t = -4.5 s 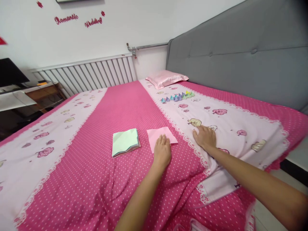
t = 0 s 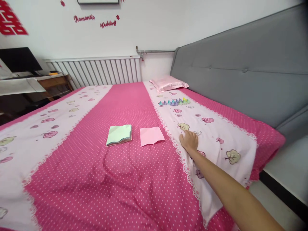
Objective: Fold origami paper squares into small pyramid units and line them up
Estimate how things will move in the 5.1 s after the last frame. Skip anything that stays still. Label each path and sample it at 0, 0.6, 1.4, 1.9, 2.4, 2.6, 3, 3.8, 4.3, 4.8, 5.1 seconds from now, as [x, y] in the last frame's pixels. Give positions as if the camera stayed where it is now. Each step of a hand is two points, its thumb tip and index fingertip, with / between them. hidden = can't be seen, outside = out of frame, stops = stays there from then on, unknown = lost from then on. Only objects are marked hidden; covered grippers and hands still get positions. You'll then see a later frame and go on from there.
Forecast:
pink origami paper square: [152, 135] [152, 135] [151, 127] [151, 122] [150, 127] [150, 128] [152, 126] [151, 126] [152, 124] [152, 125] [151, 121]
right hand: [182, 134]/[185, 131] [171, 127]/[173, 125] [157, 124]/[160, 117] [146, 122]/[146, 118] [149, 125]/[151, 121] [151, 125]/[154, 120] [157, 118]/[158, 115] [155, 119]/[154, 116] [157, 122]/[158, 118] [157, 120]/[159, 115] [147, 124]/[146, 117]

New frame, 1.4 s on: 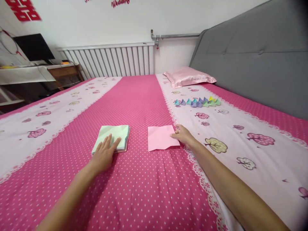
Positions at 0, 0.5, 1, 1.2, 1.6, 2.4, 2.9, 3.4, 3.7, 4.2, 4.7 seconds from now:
pink origami paper square: [163, 137] [163, 133] [162, 138] [161, 139] [164, 137] [164, 142] [165, 134] [165, 135] [164, 130] [162, 131] [163, 137]
left hand: [108, 152]/[116, 138] [168, 136]/[165, 125] [160, 136]/[155, 129] [157, 135]/[149, 128] [155, 136]/[151, 133] [157, 124]/[156, 128] [164, 136]/[165, 129] [167, 139]/[162, 130] [165, 141]/[163, 131] [164, 140]/[162, 130] [164, 143]/[156, 130]
right hand: [172, 133]/[176, 123] [155, 131]/[156, 124] [159, 135]/[163, 127] [162, 134]/[167, 126] [172, 124]/[174, 119] [170, 129]/[170, 122] [172, 131]/[173, 124] [173, 128]/[176, 120] [157, 135]/[156, 124] [158, 135]/[159, 128] [166, 131]/[165, 128]

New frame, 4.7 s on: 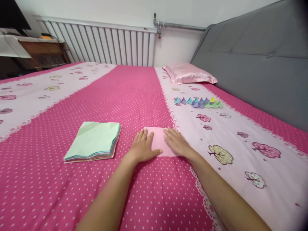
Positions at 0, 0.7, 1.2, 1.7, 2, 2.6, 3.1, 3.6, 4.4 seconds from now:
pink origami paper square: [160, 142] [162, 140] [160, 131] [159, 132] [160, 133] [160, 131] [159, 133] stops
left hand: [162, 150]/[152, 132] [148, 144]/[154, 138] [147, 133]/[146, 139] [152, 135]/[148, 140] [151, 138]/[150, 140] [149, 135]/[145, 140] [148, 134]/[146, 128] [165, 147]/[161, 134] [158, 143]/[145, 129]
right hand: [165, 135]/[163, 130] [174, 144]/[168, 137] [170, 136]/[172, 139] [170, 135]/[170, 135] [168, 139]/[168, 136] [170, 132]/[171, 140] [169, 135]/[172, 129] [161, 143]/[157, 131] [168, 139]/[162, 130]

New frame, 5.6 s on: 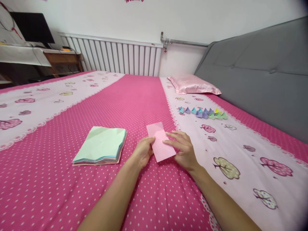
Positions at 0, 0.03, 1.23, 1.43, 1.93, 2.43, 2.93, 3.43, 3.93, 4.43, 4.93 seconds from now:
pink origami paper square: [161, 142] [161, 142] [169, 139] [175, 149] [174, 145] [173, 148] [173, 147] [173, 146] [173, 147] [172, 147] [172, 142]
left hand: [156, 138]/[159, 136] [156, 138]/[160, 136] [172, 144]/[176, 145] [176, 151]/[178, 156] [170, 142]/[173, 147] [170, 142]/[171, 144] [171, 144]/[173, 145] [167, 141]/[168, 142] [167, 141]/[168, 141] [161, 142]/[164, 143] [162, 134]/[168, 141]
right hand: [171, 146]/[162, 142] [170, 145]/[163, 142] [171, 139]/[176, 131] [173, 141]/[173, 133] [177, 135]/[175, 139] [172, 141]/[172, 141] [176, 143]/[174, 143] [183, 138]/[180, 139] [175, 140]/[173, 138] [174, 139]/[174, 141] [176, 137]/[176, 137]

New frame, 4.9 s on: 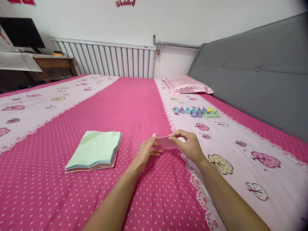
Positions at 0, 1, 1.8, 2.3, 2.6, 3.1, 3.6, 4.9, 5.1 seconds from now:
pink origami paper square: [166, 142] [165, 147] [154, 138] [155, 138] [154, 134] [156, 132] [155, 132] [152, 133] [152, 133]
left hand: [156, 135]/[162, 142] [160, 140]/[162, 141] [148, 132]/[153, 129] [149, 133]/[154, 130] [150, 133]/[156, 129] [162, 140]/[164, 137] [162, 141]/[163, 140] [160, 141]/[159, 143] [158, 140]/[157, 142]
right hand: [170, 137]/[170, 138] [162, 149]/[160, 132] [171, 140]/[165, 142] [166, 146]/[161, 143] [165, 143]/[163, 139] [164, 141]/[169, 136] [166, 140]/[168, 135] [174, 136]/[179, 126] [177, 134]/[182, 125]

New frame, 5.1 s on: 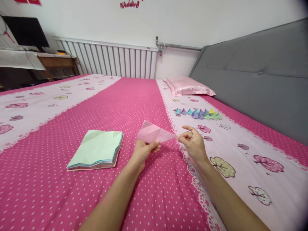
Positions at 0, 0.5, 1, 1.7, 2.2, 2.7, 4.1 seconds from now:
pink origami paper square: [154, 133] [159, 136] [164, 138] [162, 135] [163, 135] [163, 134] [161, 133]
right hand: [179, 135]/[184, 126] [169, 145]/[170, 124] [166, 149]/[160, 142] [170, 146]/[163, 141] [170, 143]/[166, 140] [170, 139]/[171, 141] [174, 136]/[175, 138]

